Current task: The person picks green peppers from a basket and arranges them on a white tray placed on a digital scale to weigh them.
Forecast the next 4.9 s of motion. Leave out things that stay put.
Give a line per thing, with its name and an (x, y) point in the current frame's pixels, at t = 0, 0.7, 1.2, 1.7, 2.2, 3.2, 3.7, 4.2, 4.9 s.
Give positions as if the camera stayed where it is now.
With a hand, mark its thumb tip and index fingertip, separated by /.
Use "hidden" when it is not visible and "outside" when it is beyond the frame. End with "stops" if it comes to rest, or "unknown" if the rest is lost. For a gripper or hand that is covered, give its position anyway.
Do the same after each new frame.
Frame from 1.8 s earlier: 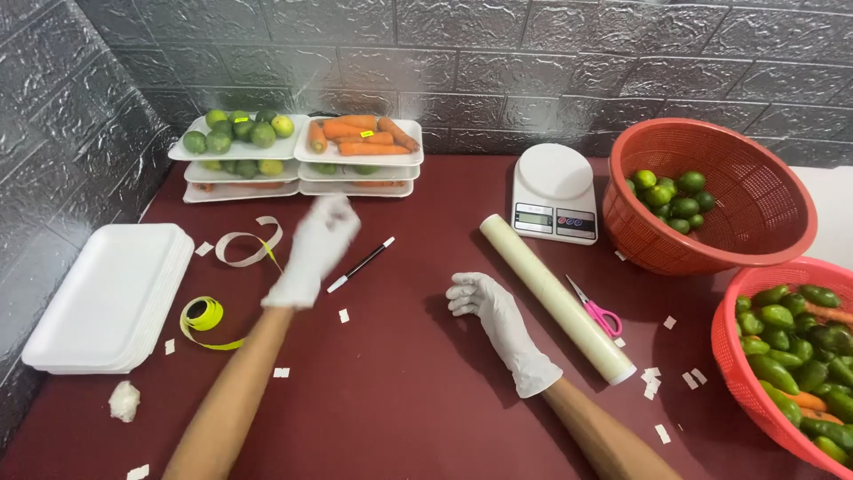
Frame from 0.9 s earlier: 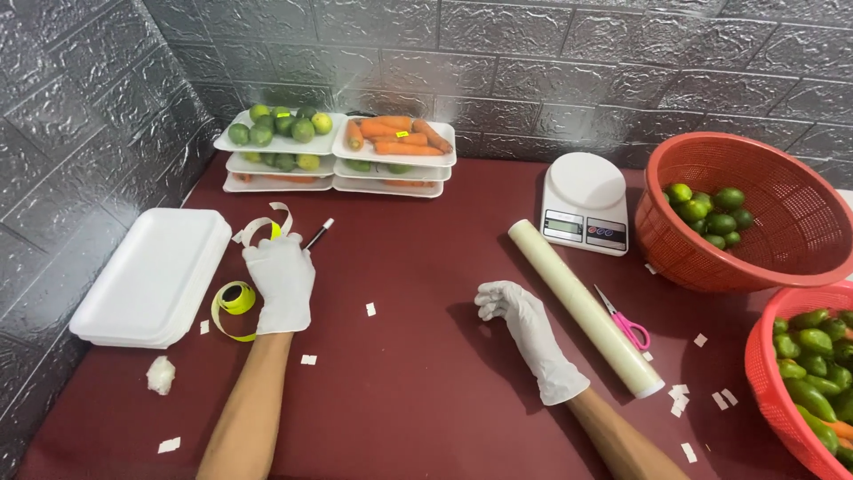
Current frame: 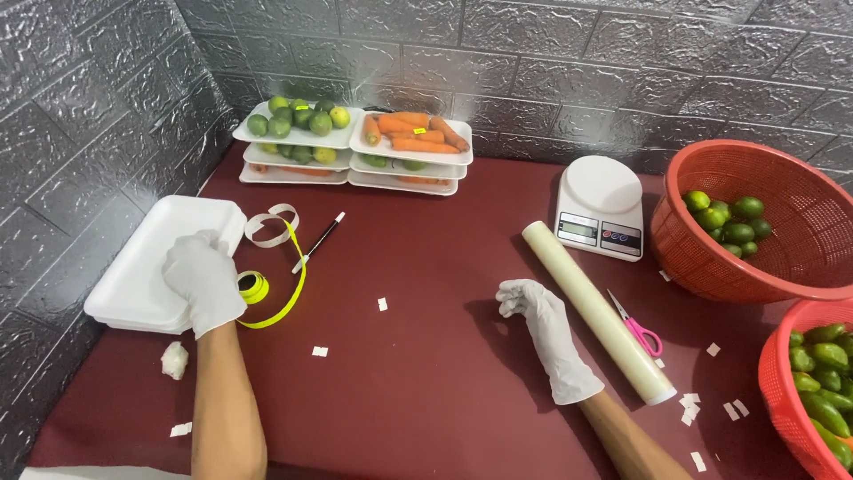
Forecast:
white foam tray: (165, 259) (250, 196) (453, 279) (450, 289) (444, 298) (451, 347) (453, 389) (409, 398) (500, 359)
roll of plastic wrap: (597, 312) (597, 312) (597, 312) (597, 312) (597, 312) (569, 298) (514, 300) (475, 265) (375, 231)
left hand: (215, 244)/(206, 241) (232, 202)/(218, 188) (446, 326)/(446, 315) (422, 291)/(429, 295) (410, 331)/(420, 305) (419, 305)/(427, 281) (440, 297)/(455, 261) (408, 267)/(418, 234) (323, 259)/(310, 234)
right hand: (527, 284)/(502, 290) (529, 282)/(503, 290) (527, 286)/(515, 263) (508, 297)/(505, 273) (523, 295)/(522, 278) (532, 291)/(543, 256) (490, 312)/(491, 276) (462, 382)/(455, 332) (518, 306)/(512, 291)

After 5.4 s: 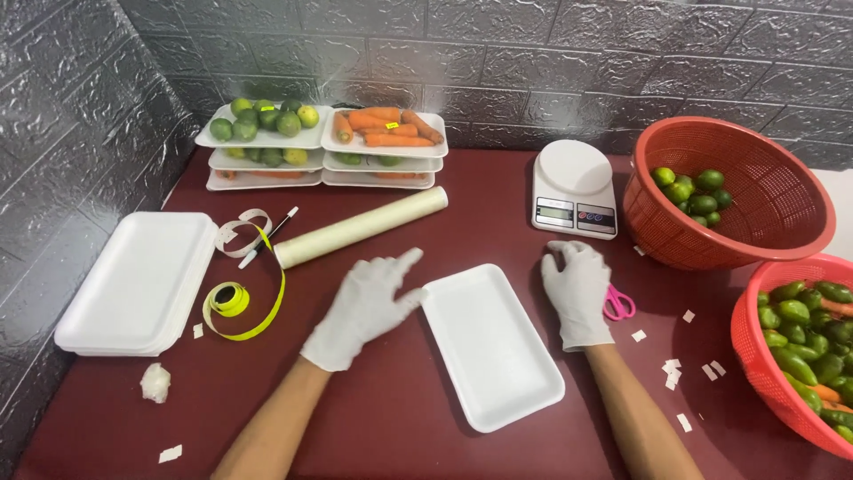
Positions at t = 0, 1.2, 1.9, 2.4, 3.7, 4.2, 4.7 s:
white foam tray: (490, 347) (455, 328) (418, 300) (412, 294) (419, 224) (465, 250) (483, 259)
white digital scale: (574, 189) (556, 188) (512, 266) (511, 270) (487, 297) (490, 309) (490, 309)
left hand: (423, 297)/(417, 256) (407, 274)/(411, 261) (385, 257)/(379, 232) (377, 259)/(372, 232) (365, 251)/(348, 227) (400, 264)/(413, 247) (415, 259)/(426, 252)
right hand: (548, 259)/(552, 248) (498, 203)/(571, 187) (475, 323)/(521, 265) (523, 310)/(556, 261) (509, 323)/(530, 288) (526, 256)/(522, 242) (545, 269)/(570, 251)

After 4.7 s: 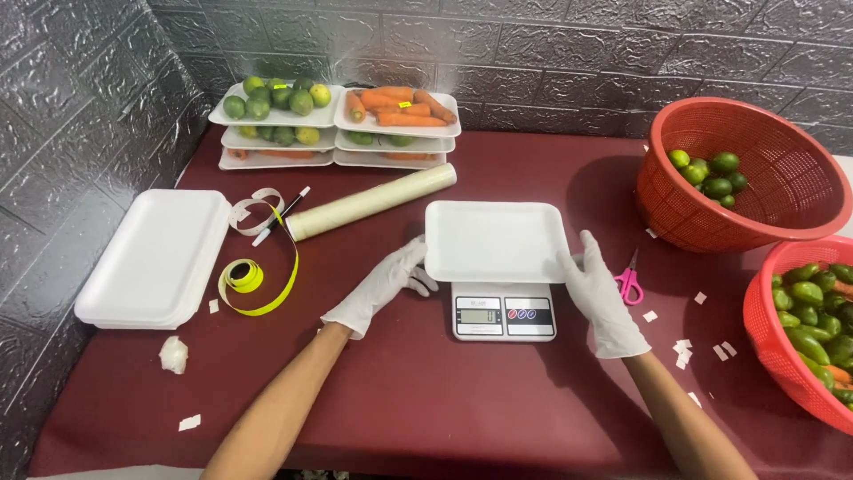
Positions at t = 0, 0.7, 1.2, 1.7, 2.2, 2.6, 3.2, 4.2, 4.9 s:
dark green pepper with long stem: hidden hidden hidden hidden hidden (809, 347) (669, 257) (472, 230) (476, 230)
left hand: (429, 240)/(439, 235) (382, 235)/(369, 253) (394, 243)/(361, 253) (400, 251)/(370, 261) (399, 255)/(368, 262) (401, 255)/(371, 262) (405, 256)/(373, 262) (408, 254)/(407, 271) (408, 258)/(415, 272)
right hand: (559, 252)/(583, 235) (585, 253)/(594, 235) (651, 241)/(634, 225) (841, 282)/(823, 270) (816, 327)/(807, 329) (791, 353)/(796, 345) (667, 270)/(666, 238) (486, 241)/(480, 205) (829, 273)/(816, 264)

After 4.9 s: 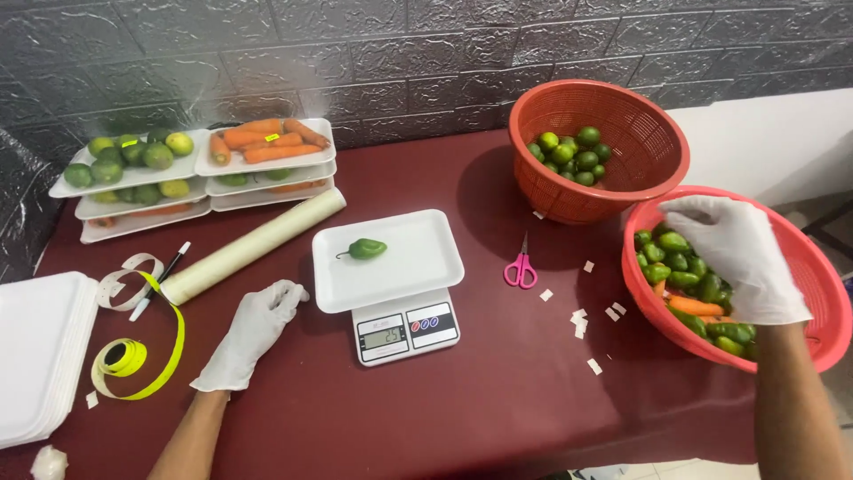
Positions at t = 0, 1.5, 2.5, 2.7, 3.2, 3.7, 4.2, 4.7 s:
round green pepper: hidden (418, 225) (399, 234) stops
small green pepper: hidden hidden hidden hidden (678, 246) (644, 216) (445, 219) (417, 229)
right hand: (670, 220)/(660, 213) (417, 235)/(412, 215) (524, 191)/(517, 182) (624, 192)/(626, 219) (672, 253)/(682, 234) (633, 236)/(634, 223) (440, 235)/(438, 211) (426, 229)/(421, 212)

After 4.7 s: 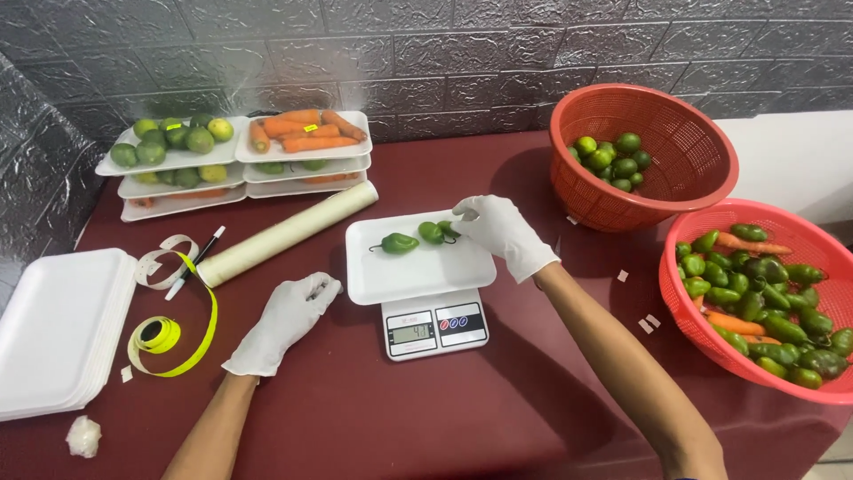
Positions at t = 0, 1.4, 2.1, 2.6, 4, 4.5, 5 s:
plump oval green pepper: hidden (709, 266) (651, 231) (491, 241) (458, 255) stops
right hand: (459, 229)/(455, 212) (705, 274)/(694, 251) (636, 237)/(636, 223) (485, 251)/(488, 225) (689, 222)/(675, 214) (727, 310)/(711, 289) (727, 300)/(722, 302)

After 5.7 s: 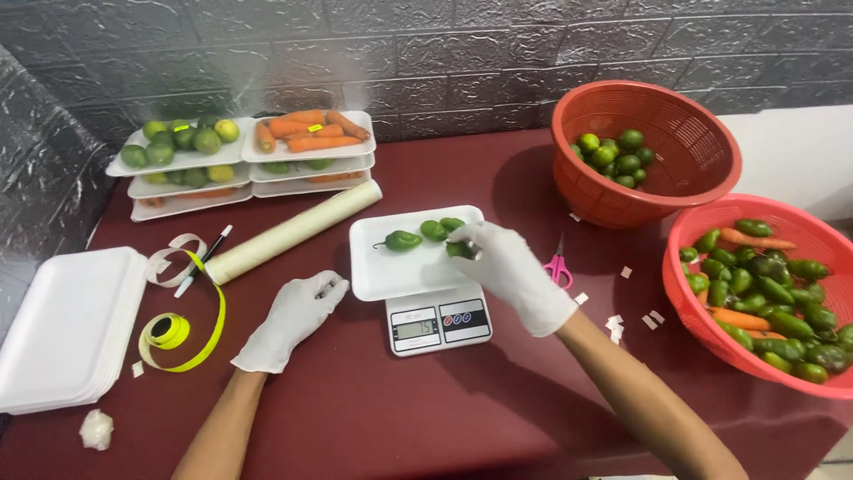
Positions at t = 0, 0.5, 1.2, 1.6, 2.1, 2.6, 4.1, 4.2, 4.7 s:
oval green pepper: (460, 248) (433, 251) (427, 257) stops
tapered green pepper: hidden hidden hidden (697, 285) (692, 254) (505, 244) (411, 267) stops
right hand: (456, 267)/(451, 240) (431, 264)/(433, 245) (689, 236)/(681, 224) (697, 301)/(686, 275) (698, 265)/(712, 274) (500, 261)/(506, 243) (626, 235)/(627, 229) (685, 247)/(692, 266) (705, 303)/(715, 268)

